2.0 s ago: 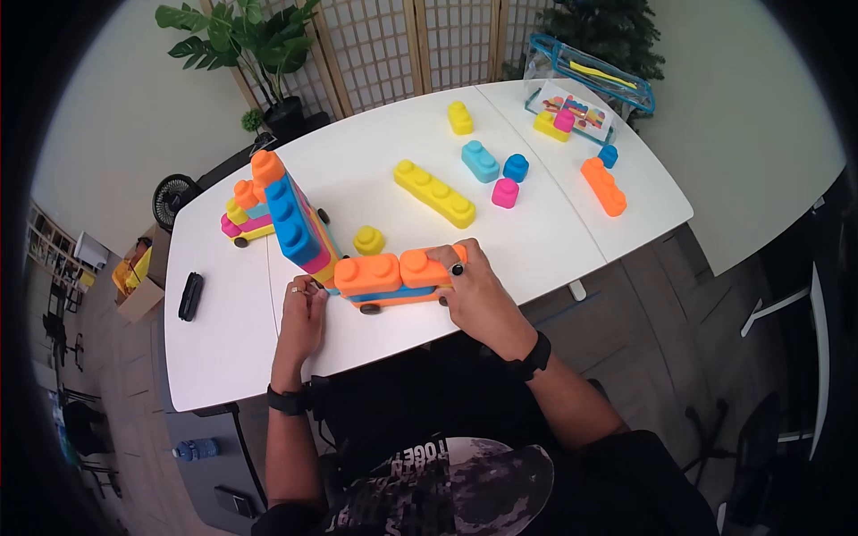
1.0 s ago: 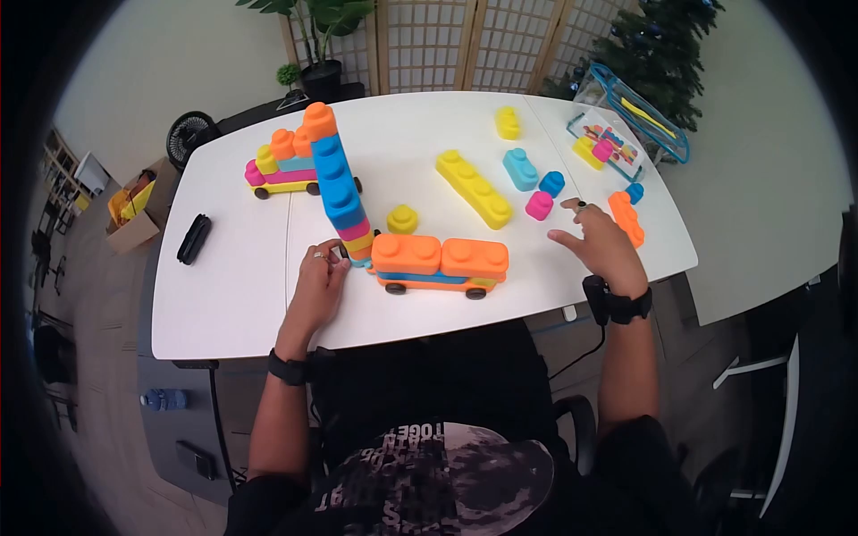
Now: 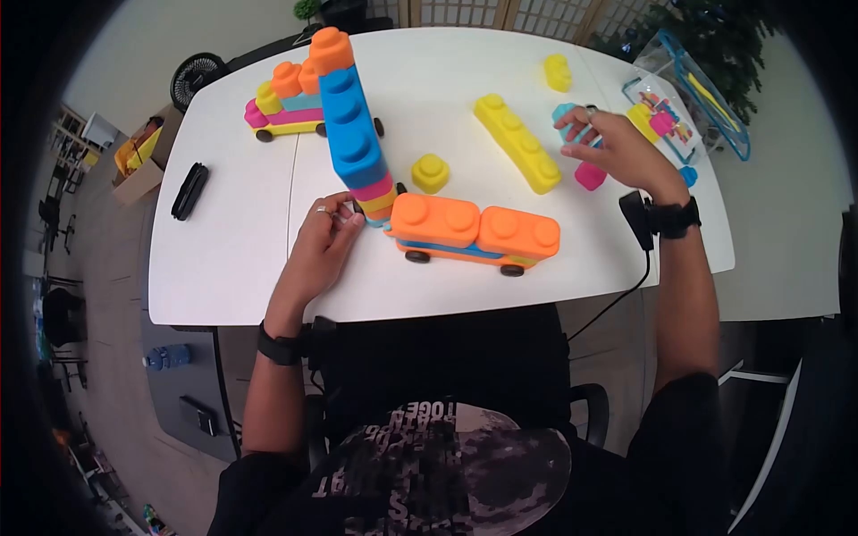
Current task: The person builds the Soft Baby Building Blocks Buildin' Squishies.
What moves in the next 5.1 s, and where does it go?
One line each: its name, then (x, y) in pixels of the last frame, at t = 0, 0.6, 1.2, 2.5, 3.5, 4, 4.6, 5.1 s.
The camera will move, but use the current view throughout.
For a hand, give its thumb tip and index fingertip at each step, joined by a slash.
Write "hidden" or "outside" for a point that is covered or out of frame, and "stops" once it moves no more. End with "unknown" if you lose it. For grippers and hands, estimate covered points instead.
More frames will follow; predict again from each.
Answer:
yellow two-stud block: (558, 72) (558, 72) (461, 167) (432, 218) stops
yellow single-stud block: (430, 172) (430, 172) (430, 172) (430, 172) (502, 228) (498, 228) (501, 236) (501, 236)
blue single-stud block: (606, 150) (606, 150) (606, 150) (606, 150) (606, 150) (606, 150) (608, 151) (581, 235)
right hand: (567, 150)/(564, 130) (545, 38)/(545, 21) (483, 188)/(428, 142) (455, 165)/(427, 138) (502, 266)/(510, 202) (493, 269)/(533, 183) (615, 166)/(613, 135) (568, 261)/(592, 210)

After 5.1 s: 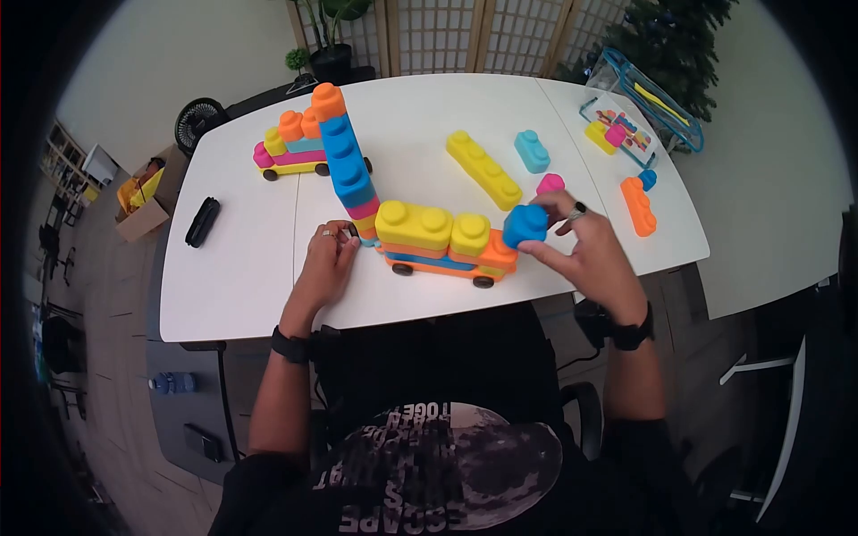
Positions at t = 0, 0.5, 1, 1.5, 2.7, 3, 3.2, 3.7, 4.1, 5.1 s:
blue single-stud block: (526, 225) (506, 238) (502, 253) stops
long yellow four-stud block: (484, 169) (484, 169) (484, 169) (500, 143) (434, 228) (440, 227) (447, 226) (450, 229) (455, 245) (455, 245)
light blue two-stud block: (532, 151) (532, 151) (532, 151) (532, 151) (532, 151) (532, 151) (532, 151) (532, 151) (532, 151) (447, 199)
right hand: (520, 248)/(535, 207) (494, 267)/(507, 216) (511, 197)/(519, 164) (535, 179)/(536, 152) (524, 249)/(479, 198) (527, 262)/(480, 200) (513, 262)/(481, 205) (510, 272)/(483, 204) (545, 151)/(544, 125) (471, 233)/(421, 164)

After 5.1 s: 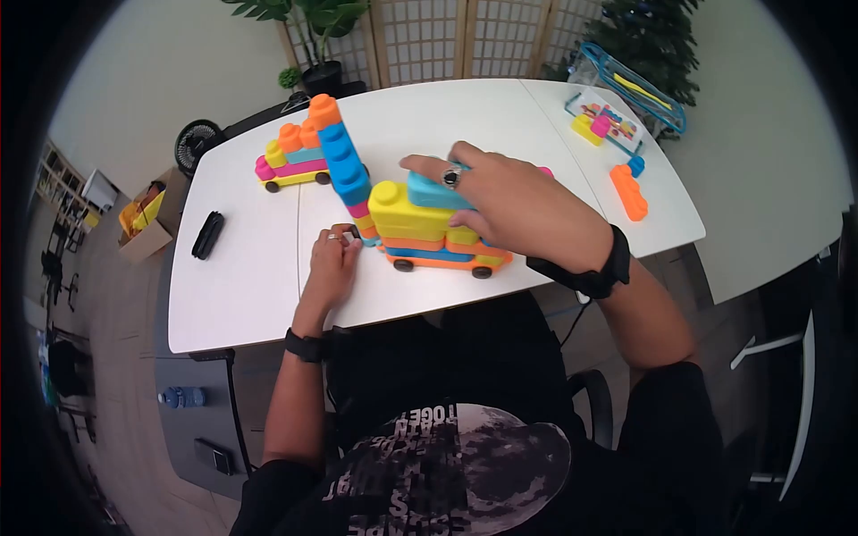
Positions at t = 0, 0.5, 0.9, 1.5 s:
pink single-stud block: (546, 172) (546, 172) (546, 172) (527, 191)
right hand: (463, 218)/(412, 157) (460, 229)/(402, 161) (534, 165)/(529, 140) (532, 216)/(519, 163)

